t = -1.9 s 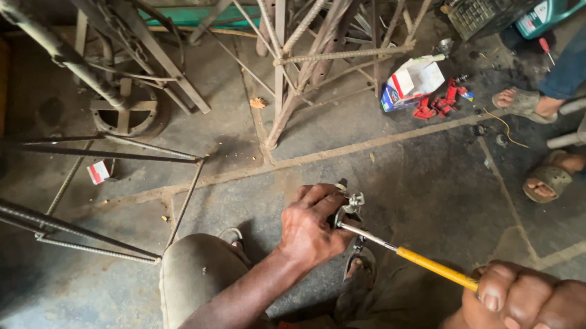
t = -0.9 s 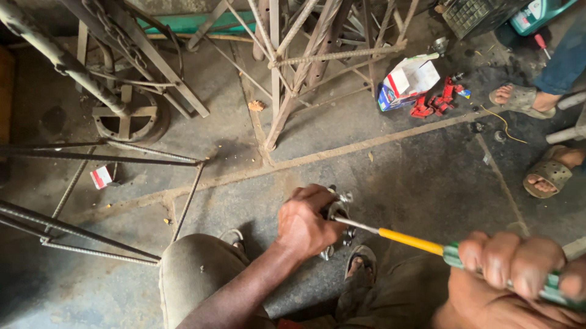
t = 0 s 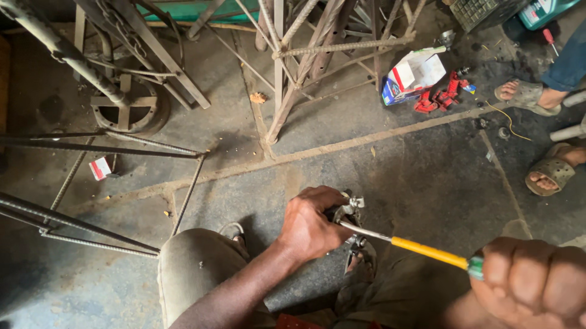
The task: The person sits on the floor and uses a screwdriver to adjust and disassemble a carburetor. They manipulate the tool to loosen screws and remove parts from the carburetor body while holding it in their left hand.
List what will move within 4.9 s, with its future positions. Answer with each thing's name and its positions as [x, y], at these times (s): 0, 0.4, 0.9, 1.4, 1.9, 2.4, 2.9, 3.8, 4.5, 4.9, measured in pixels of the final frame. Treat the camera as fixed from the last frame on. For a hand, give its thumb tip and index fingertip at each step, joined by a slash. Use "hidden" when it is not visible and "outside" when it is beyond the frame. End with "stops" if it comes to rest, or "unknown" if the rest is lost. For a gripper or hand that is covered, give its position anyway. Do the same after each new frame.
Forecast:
metal carburetor: [344, 214] [339, 213] [340, 208] [321, 197] [278, 188] [273, 185] [277, 187] [286, 189] [295, 197] [299, 203]
green and yellow screwdriver: [449, 259] [433, 242] [444, 259] [425, 242] [354, 245] [345, 247] [341, 251] [331, 248] [332, 247] [348, 238]
small metal bracket: [356, 203] [349, 196] [349, 192] [332, 183] hidden hidden hidden hidden hidden hidden
left hand: [347, 224]/[343, 202] [344, 219]/[336, 200] [344, 214]/[340, 201] [323, 202]/[320, 186] [279, 206]/[284, 185] [274, 206]/[278, 189] [275, 203]/[280, 185] [282, 207]/[285, 194] [290, 216]/[292, 201] [298, 217]/[295, 202]
right hand: [568, 316]/[559, 317] outside/[568, 269] [555, 313]/[551, 317] [523, 274]/[490, 232] [392, 253]/[381, 263] [367, 264]/[367, 250] [363, 243]/[341, 254] [332, 253]/[336, 254] [329, 251]/[335, 248] [340, 237]/[342, 234]

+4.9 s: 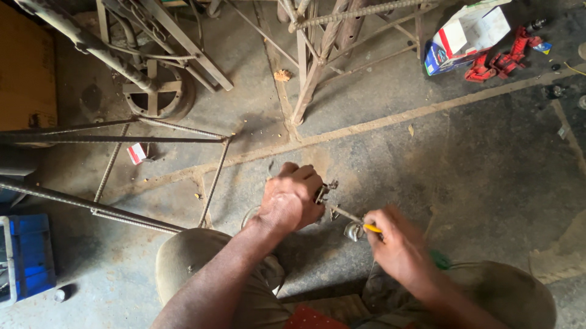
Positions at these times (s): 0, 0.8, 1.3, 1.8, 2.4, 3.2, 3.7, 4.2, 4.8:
metal carburetor: [320, 191] [353, 250] [350, 252] [346, 260] [347, 263] [346, 264] [345, 263] [344, 264] [335, 231]
green and yellow screwdriver: [375, 230] [405, 221] [406, 228] [411, 236] [411, 238] [408, 241] [408, 241] [409, 243] [418, 194]
left hand: [318, 205]/[316, 189] [355, 235]/[362, 235] [353, 229]/[353, 239] [351, 240]/[349, 243] [352, 240]/[351, 250] [351, 239]/[349, 250] [349, 238]/[348, 248] [349, 239]/[347, 248] [330, 210]/[344, 209]
right hand: [366, 228]/[369, 225] [368, 224]/[371, 232] [368, 233]/[368, 232] [369, 243]/[372, 237] [367, 244]/[368, 238] [366, 245]/[367, 237] [367, 243]/[365, 235] [367, 248]/[368, 236] [390, 183]/[388, 177]

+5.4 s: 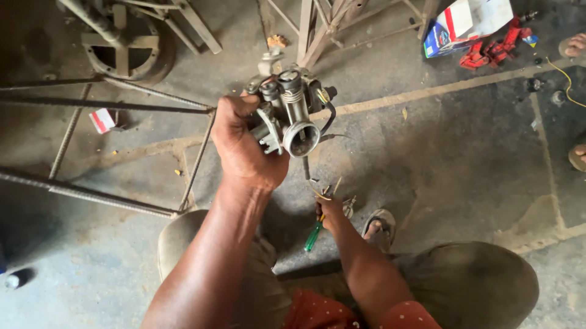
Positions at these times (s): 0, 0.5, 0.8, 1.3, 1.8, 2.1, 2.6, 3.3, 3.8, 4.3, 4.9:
metal carburetor: [291, 114] [315, 107] [327, 113] [354, 224] [361, 225] [366, 225] [373, 223] [357, 194] [355, 189] [351, 182] [361, 189]
green and yellow screwdriver: [321, 219] [311, 221] [290, 239] stops
small metal bracket: [269, 62] [282, 57] [309, 59] [398, 195] [400, 211] [398, 204] [435, 178] [420, 180] hidden hidden hidden
round carburetor cap: [330, 93] [353, 90] [369, 107] hidden hidden hidden hidden [396, 188] hidden hidden hidden
left hand: [249, 100]/[265, 88] [283, 87]/[299, 81] [300, 97]/[313, 87] [362, 211]/[368, 195] [371, 214]/[375, 200] [375, 214]/[379, 196] [364, 216]/[382, 175] [335, 180]/[358, 146] [335, 165]/[366, 152] [338, 156]/[363, 145] [367, 183]/[379, 161]
right hand: [312, 191]/[314, 197] [307, 199]/[308, 202] [293, 218]/[291, 223] [406, 201]/[403, 167] [393, 223]/[388, 192] [400, 216]/[397, 192] [415, 190]/[409, 192] [404, 187]/[393, 198] [399, 176]/[388, 196] [392, 185]/[383, 200] [393, 198]/[374, 214]

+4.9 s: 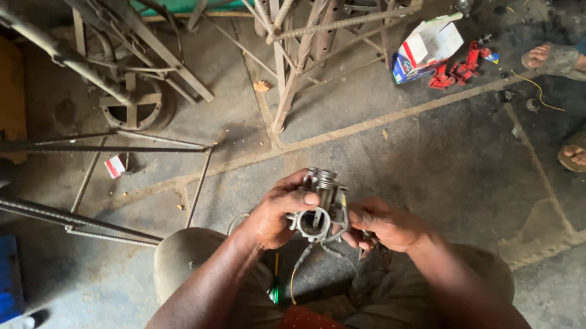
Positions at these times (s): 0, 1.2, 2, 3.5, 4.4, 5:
metal carburetor: [319, 208] [306, 201] [301, 194] [296, 199] stops
round carburetor cap: hidden [339, 207] [337, 210] [332, 215] stops
left hand: [313, 198]/[331, 182] [297, 186]/[312, 178] [289, 176]/[305, 174] [285, 197]/[305, 174] [281, 194]/[300, 174] [278, 193]/[293, 173]
right hand: [351, 216]/[338, 234] [347, 206]/[339, 212] [331, 224]/[339, 203] [329, 229]/[335, 214] [323, 231]/[331, 214] [330, 223]/[328, 223]

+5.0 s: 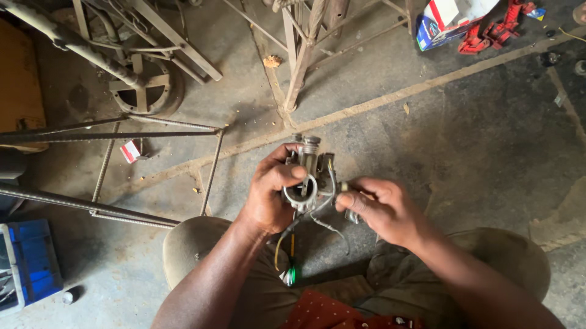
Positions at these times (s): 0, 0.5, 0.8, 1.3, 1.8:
metal carburetor: [308, 178] [305, 172] [300, 166] [273, 145] [276, 115]
left hand: [292, 170]/[308, 147] [289, 153]/[304, 147] [286, 155]/[298, 144] [251, 138]/[279, 128] [248, 129]/[261, 110]
right hand: [348, 200]/[344, 200] [334, 200]/[331, 193] [359, 182]/[350, 171] [371, 156]/[369, 158] [319, 202]/[324, 202]

